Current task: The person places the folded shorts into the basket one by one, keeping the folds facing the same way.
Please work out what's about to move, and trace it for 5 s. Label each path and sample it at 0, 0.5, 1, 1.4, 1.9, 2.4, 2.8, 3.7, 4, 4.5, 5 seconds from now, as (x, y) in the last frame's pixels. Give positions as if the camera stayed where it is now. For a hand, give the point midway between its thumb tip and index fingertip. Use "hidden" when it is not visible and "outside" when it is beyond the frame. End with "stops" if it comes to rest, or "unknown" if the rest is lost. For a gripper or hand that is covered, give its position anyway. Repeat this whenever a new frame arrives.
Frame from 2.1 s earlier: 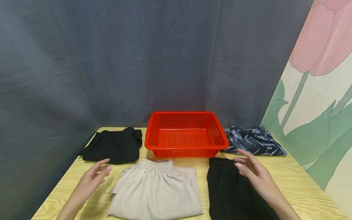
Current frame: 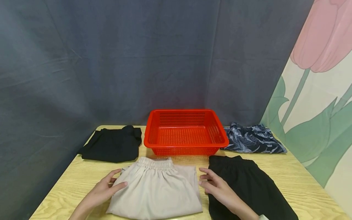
folded beige shorts: (156, 189) (156, 189) (156, 188) (156, 188) (157, 188) (157, 188) (157, 188) (159, 186) (160, 185) (161, 183) (162, 181)
left hand: (129, 176) (130, 180) (131, 180) (133, 179) (135, 179) (137, 181) (138, 181) (138, 180) (138, 178) stops
right hand: (204, 174) (200, 179) (194, 178) (192, 177) (188, 178) (186, 180) (185, 184) (187, 183) (189, 181) (192, 181) (194, 177)

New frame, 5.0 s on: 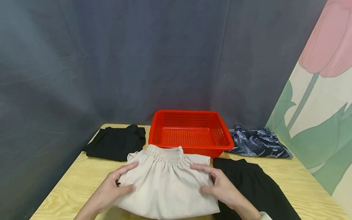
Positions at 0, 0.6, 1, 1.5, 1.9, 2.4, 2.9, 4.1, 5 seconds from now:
folded beige shorts: (166, 181) (170, 175) (175, 171) (178, 165) (180, 161) (181, 155) (184, 149) (187, 139) (189, 131)
left hand: (142, 175) (145, 170) (149, 165) (153, 159) (156, 156) (157, 151) (160, 144) (165, 133) (168, 125)
right hand: (198, 179) (204, 172) (209, 168) (214, 163) (216, 158) (218, 152) (220, 146) (221, 135) (221, 129)

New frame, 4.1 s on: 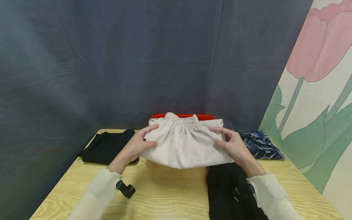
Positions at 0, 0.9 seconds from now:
folded beige shorts: (184, 141) (185, 133)
left hand: (162, 135) (165, 128)

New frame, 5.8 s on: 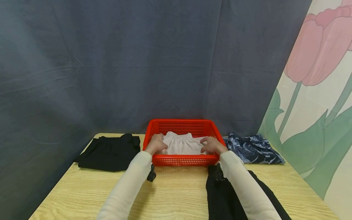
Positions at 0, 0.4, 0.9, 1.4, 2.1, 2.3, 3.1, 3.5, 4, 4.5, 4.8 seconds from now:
left hand: (170, 143) (170, 142) (173, 140) (173, 137) (175, 136) (177, 135) (181, 134) (182, 134) (182, 135) (184, 139) (185, 142)
right hand: (204, 148) (205, 144) (205, 142) (205, 141) (206, 138) (208, 138) (209, 138) (213, 138) (219, 138) (229, 140) (235, 142)

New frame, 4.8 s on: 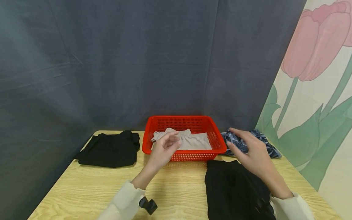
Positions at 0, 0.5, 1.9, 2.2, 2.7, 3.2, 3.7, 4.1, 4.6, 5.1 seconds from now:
left hand: (184, 138) (189, 150) (202, 166) (202, 170) (203, 175) (205, 178) (206, 178) (208, 179) (210, 180) (215, 181)
right hand: (233, 137) (242, 143) (266, 160) (269, 164) (274, 171) (275, 176) (275, 179) (273, 180) stops

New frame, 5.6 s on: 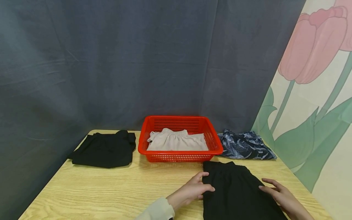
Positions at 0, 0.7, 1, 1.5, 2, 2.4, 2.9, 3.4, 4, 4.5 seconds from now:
folded black shorts: (237, 194) (238, 193) (237, 193) (237, 193) (238, 194) (238, 193) (237, 193) (237, 192) (242, 191) (246, 191)
left hand: (216, 182) (219, 181) (220, 182) (224, 183) (226, 186) (225, 185) (224, 187) (223, 187) (227, 187) (230, 187)
right hand: (265, 182) (258, 182) (258, 184) (257, 187) (257, 187) (258, 189) (258, 190) (259, 188) (266, 189) (271, 189)

